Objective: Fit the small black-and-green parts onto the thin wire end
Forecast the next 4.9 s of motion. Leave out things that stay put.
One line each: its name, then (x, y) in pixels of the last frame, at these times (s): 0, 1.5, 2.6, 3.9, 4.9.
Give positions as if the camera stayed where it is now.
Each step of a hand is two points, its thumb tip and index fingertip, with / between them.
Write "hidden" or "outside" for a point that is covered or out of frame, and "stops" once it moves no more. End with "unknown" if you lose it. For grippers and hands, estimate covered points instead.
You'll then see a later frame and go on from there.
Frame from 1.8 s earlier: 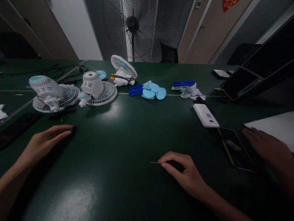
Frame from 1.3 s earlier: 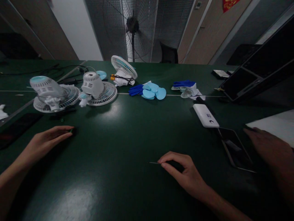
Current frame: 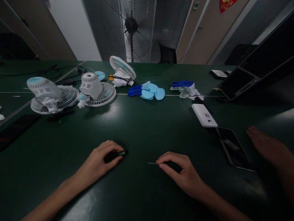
thin black-handled screwdriver: (165, 165) (171, 158) (170, 160) stops
small black plastic housing: (120, 154) (154, 166) (68, 127) stops
left hand: (122, 157)/(124, 152) (152, 179)/(158, 176) (61, 130)/(64, 123) (66, 129)/(64, 124) (66, 130)/(65, 126)
right hand: (160, 165)/(156, 165) (166, 156)/(163, 157) (165, 158)/(161, 159) stops

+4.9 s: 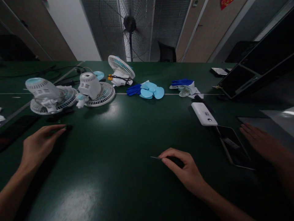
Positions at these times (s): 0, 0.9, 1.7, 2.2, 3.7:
small black plastic housing: (67, 128) (66, 127) (90, 133) (140, 172) (143, 169)
small green part: hidden hidden (89, 134) (142, 173) hidden
left hand: (65, 131)/(64, 126) (69, 130)/(67, 125) (92, 139)/(90, 134) (146, 186)/(148, 171) (141, 177)/(150, 167)
right hand: (163, 159)/(159, 160) (162, 160)/(159, 160) (162, 160)/(158, 160) (162, 159)/(159, 160) (159, 165)/(156, 166)

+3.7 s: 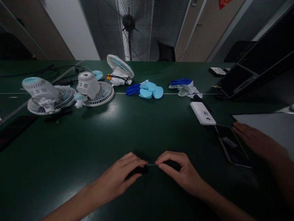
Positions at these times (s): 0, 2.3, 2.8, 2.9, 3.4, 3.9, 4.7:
small black plastic housing: (142, 169) (65, 129) (66, 128) (66, 129) (66, 128) (66, 129) (68, 129)
left hand: (140, 177)/(150, 167) (60, 134)/(59, 127) (67, 132)/(66, 126) (66, 132)/(65, 125) (66, 130)/(63, 127) (66, 130)/(63, 126) (67, 133)/(68, 128)

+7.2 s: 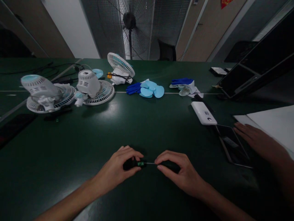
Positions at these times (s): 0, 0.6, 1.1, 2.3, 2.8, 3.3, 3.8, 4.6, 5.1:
small black plastic housing: (139, 164) (138, 165) (139, 164) (81, 122) (77, 122) stops
left hand: (139, 169)/(143, 160) (141, 169)/(142, 165) (140, 169)/(143, 163) (82, 126)/(81, 121) (57, 118)/(60, 121) unknown

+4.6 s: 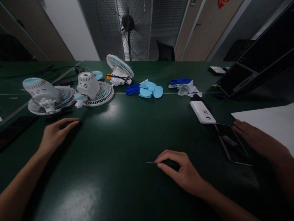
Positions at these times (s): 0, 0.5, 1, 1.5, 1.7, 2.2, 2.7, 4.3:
small black plastic housing: (77, 122) (77, 123) (77, 124) (77, 126) (77, 125) (96, 127) (140, 168) (116, 180)
small green part: hidden hidden hidden hidden hidden hidden (140, 168) (124, 215)
left hand: (79, 124)/(78, 120) (77, 125)/(76, 121) (76, 126)/(76, 121) (78, 128)/(75, 125) (77, 127)/(74, 124) (97, 132)/(97, 127) (139, 173)/(145, 170) (106, 197)/(118, 187)

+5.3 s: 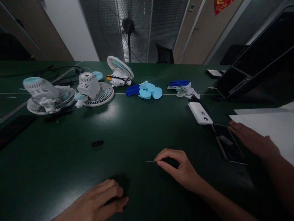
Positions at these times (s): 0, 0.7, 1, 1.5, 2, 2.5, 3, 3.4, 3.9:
small black plastic housing: (97, 144) (91, 114) (90, 113) (61, 121) (54, 125) (54, 125) (53, 128) (53, 128) (56, 127)
left hand: (116, 200)/(128, 200) (79, 130)/(81, 127) (88, 120)/(89, 119) (60, 124)/(61, 120) (54, 130)/(54, 125) (55, 130)/(56, 124) (38, 126)/(37, 123) (59, 127)/(58, 122) (55, 128)/(52, 128)

